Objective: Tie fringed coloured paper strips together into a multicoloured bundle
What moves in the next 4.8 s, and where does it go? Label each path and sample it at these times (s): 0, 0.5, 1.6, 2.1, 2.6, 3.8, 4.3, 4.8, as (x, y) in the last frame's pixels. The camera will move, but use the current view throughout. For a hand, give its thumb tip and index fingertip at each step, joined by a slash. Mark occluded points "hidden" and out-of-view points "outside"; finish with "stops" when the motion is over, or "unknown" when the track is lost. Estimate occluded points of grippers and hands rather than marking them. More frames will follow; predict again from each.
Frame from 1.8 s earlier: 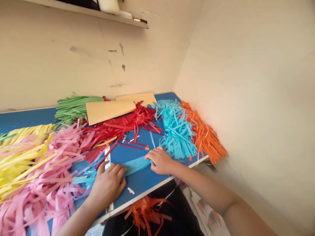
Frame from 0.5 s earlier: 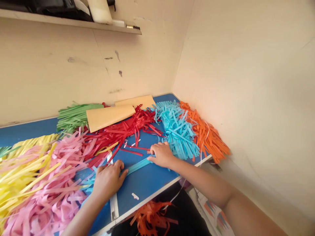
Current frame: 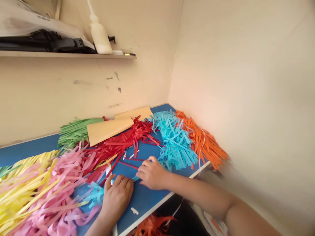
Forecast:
blue fringed paper strip: (135, 179) (136, 179) (138, 180) (137, 181) (138, 178) outside (124, 235) (122, 226)
small white paper scrap: (135, 211) (135, 211) (135, 211) (135, 211) (135, 211) (127, 215) hidden hidden
left hand: (131, 181)/(132, 183) (127, 185)/(126, 188) (127, 189)/(132, 186) (128, 185)/(127, 189) (135, 181)/(138, 181) unknown
right hand: (140, 177)/(142, 175) (148, 170)/(150, 170) (145, 173)/(147, 174) (148, 171)/(150, 170) (141, 174)/(146, 175) outside/(126, 234) (126, 152)/(125, 154) (129, 177)/(129, 178)

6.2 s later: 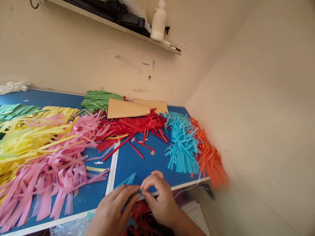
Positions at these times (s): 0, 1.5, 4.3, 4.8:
blue fringed paper strip: (131, 213) (147, 210) (149, 213) (137, 227)
thin white paper strip: hidden hidden (155, 169) (129, 189)
left hand: (137, 197)/(140, 192) (152, 195)/(152, 194) (157, 192)/(153, 190) (146, 204)/(143, 212)
right hand: (145, 189)/(144, 193) (155, 191)/(152, 193) (164, 178)/(163, 183) (139, 187)/(138, 192)

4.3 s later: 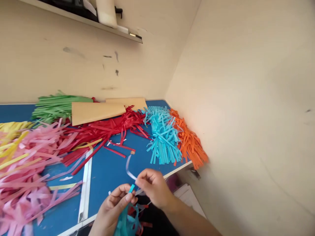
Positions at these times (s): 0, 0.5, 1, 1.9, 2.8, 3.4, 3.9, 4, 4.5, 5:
blue fringed paper strip: (126, 218) outside outside outside hidden hidden hidden hidden hidden hidden
red fringed paper strip: hidden hidden hidden hidden hidden (113, 127) (106, 129) (108, 128) (120, 130) (114, 129)
thin white paper strip: (129, 170) (99, 200) (109, 198) (107, 201) hidden hidden hidden hidden hidden hidden
left hand: (133, 193)/(131, 192) (119, 210)/(121, 218) (104, 207)/(108, 202) (114, 208)/(105, 209) (119, 170)/(119, 169) (98, 136)/(101, 137) (88, 134)/(91, 136) (90, 128)/(93, 128) (114, 130)/(114, 123) (113, 136)/(114, 136)
right hand: (139, 177)/(141, 182) (110, 195)/(112, 200) (115, 197)/(116, 205) (115, 205)/(108, 203) (162, 119)/(162, 116) (132, 121)/(138, 123) (124, 132)/(125, 133) (124, 132)/(125, 133) (127, 123)/(128, 122) (123, 136)/(123, 136)

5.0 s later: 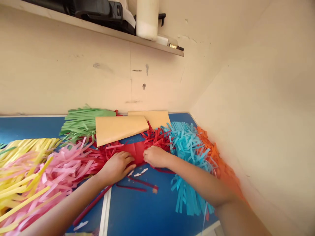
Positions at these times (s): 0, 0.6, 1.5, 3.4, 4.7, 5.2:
left hand: (135, 164)/(135, 161) (131, 162)/(130, 168) (133, 161)/(132, 165) unknown
right hand: (145, 162)/(145, 162) (145, 158)/(144, 157) (144, 155)/(147, 157) (143, 152)/(143, 153) (141, 152)/(142, 152) (140, 145)/(144, 147)

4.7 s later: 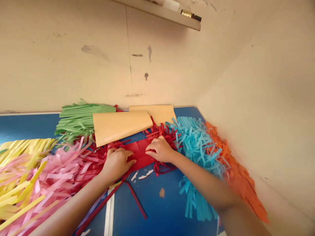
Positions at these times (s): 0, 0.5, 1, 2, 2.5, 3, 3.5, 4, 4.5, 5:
left hand: (135, 157)/(133, 155) (131, 146)/(128, 149) (133, 150)/(132, 151) (130, 153)/(128, 158) (126, 151)/(126, 154) (125, 155)/(126, 155) (125, 151)/(125, 154) (126, 149)/(122, 156) (130, 152)/(131, 154) (129, 152)/(131, 155)
right hand: (145, 151)/(146, 151) (143, 143)/(147, 145) (146, 142)/(144, 139) (143, 149)/(141, 147) (146, 144)/(146, 144) (147, 146)/(145, 145) (145, 143)/(146, 144) (142, 142)/(146, 144) (140, 149)/(142, 148) (138, 148)/(140, 149)

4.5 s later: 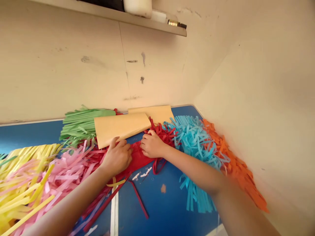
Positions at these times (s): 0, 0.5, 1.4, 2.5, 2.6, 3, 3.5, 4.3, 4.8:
red fringed paper strip: (136, 153) (135, 152) (138, 151) (140, 150) (140, 150) (140, 151) (140, 148) (90, 109) outside
left hand: (131, 152)/(132, 154) (130, 152)/(132, 155) (129, 152)/(127, 156) (130, 157)/(135, 155) (129, 157)/(133, 155) (131, 153)/(130, 155) (136, 153)/(139, 153) (70, 106)/(87, 107) outside
right hand: (140, 148)/(142, 148) (138, 148)/(141, 149) (147, 144)/(149, 145) (147, 147)/(148, 149) (149, 147)/(149, 148) (149, 146)/(151, 146) (144, 147)/(147, 149) (144, 163)/(143, 156) outside

